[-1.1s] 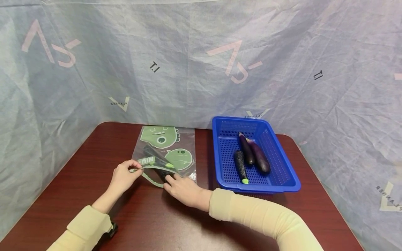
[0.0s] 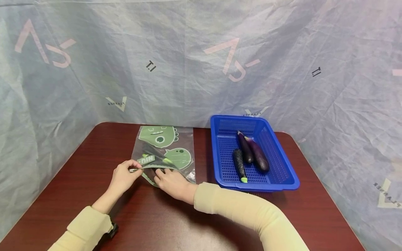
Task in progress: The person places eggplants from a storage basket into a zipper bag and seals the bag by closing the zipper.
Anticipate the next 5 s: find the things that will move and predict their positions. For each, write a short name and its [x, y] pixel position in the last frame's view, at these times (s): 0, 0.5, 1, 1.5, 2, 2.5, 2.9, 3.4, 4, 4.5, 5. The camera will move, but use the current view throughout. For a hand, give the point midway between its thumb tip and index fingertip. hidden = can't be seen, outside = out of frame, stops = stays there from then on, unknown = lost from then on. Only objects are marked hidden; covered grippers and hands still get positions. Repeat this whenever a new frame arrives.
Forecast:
right hand: [160, 179] [162, 177] [163, 179] [170, 184] [179, 182] [193, 171] [208, 164] [221, 154] [231, 156] [235, 161] [242, 164]

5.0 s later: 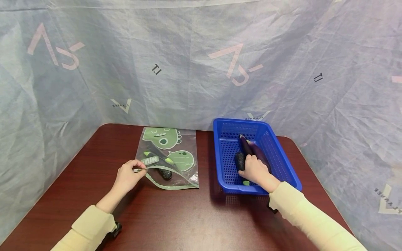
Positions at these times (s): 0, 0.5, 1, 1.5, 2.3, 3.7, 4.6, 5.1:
dark green cucumber-like vegetable with bright green tip: [241, 167] [241, 167] [241, 167] [240, 167] [239, 167] [235, 153] [220, 147] [205, 148]
right hand: [245, 166] [247, 168] [245, 170] [245, 170] [244, 170] [237, 154] [223, 150] [212, 153]

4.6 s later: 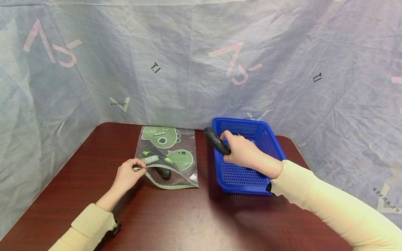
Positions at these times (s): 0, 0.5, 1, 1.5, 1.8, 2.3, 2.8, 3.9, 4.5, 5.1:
dark green cucumber-like vegetable with bright green tip: [222, 146] [206, 146] [190, 153] [181, 166] [178, 172] [175, 176] [174, 182] [171, 178] stops
right hand: [223, 149] [212, 152] [198, 159] [189, 170] [188, 175] [186, 180] [179, 182] [171, 180] [170, 179] [185, 185]

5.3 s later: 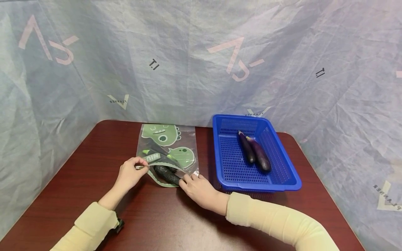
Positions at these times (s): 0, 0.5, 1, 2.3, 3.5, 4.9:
dark green cucumber-like vegetable with bright green tip: [171, 177] [171, 177] [169, 177] [159, 166] stops
right hand: [185, 184] [183, 185] [177, 183] [165, 173] [165, 174] [195, 160]

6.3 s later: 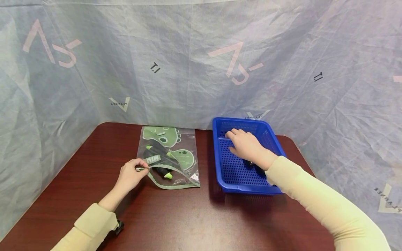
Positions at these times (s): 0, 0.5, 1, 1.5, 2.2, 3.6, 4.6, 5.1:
slender purple eggplant: [247, 153] [247, 153] [247, 153] [246, 150] [246, 151] [240, 153] [243, 147] [241, 142]
right hand: [228, 143] [232, 143] [237, 146] [243, 149] [245, 150] [240, 152] [242, 146] [240, 141]

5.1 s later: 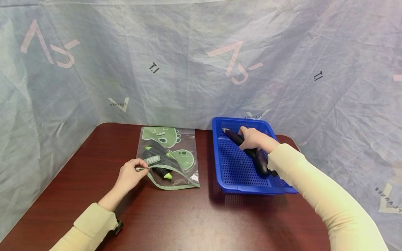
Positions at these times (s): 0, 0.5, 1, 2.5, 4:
slender purple eggplant: [241, 142] [235, 137] [232, 135] [210, 146] [189, 168]
right hand: [240, 141] [235, 136] [232, 135] [218, 150] [195, 173]

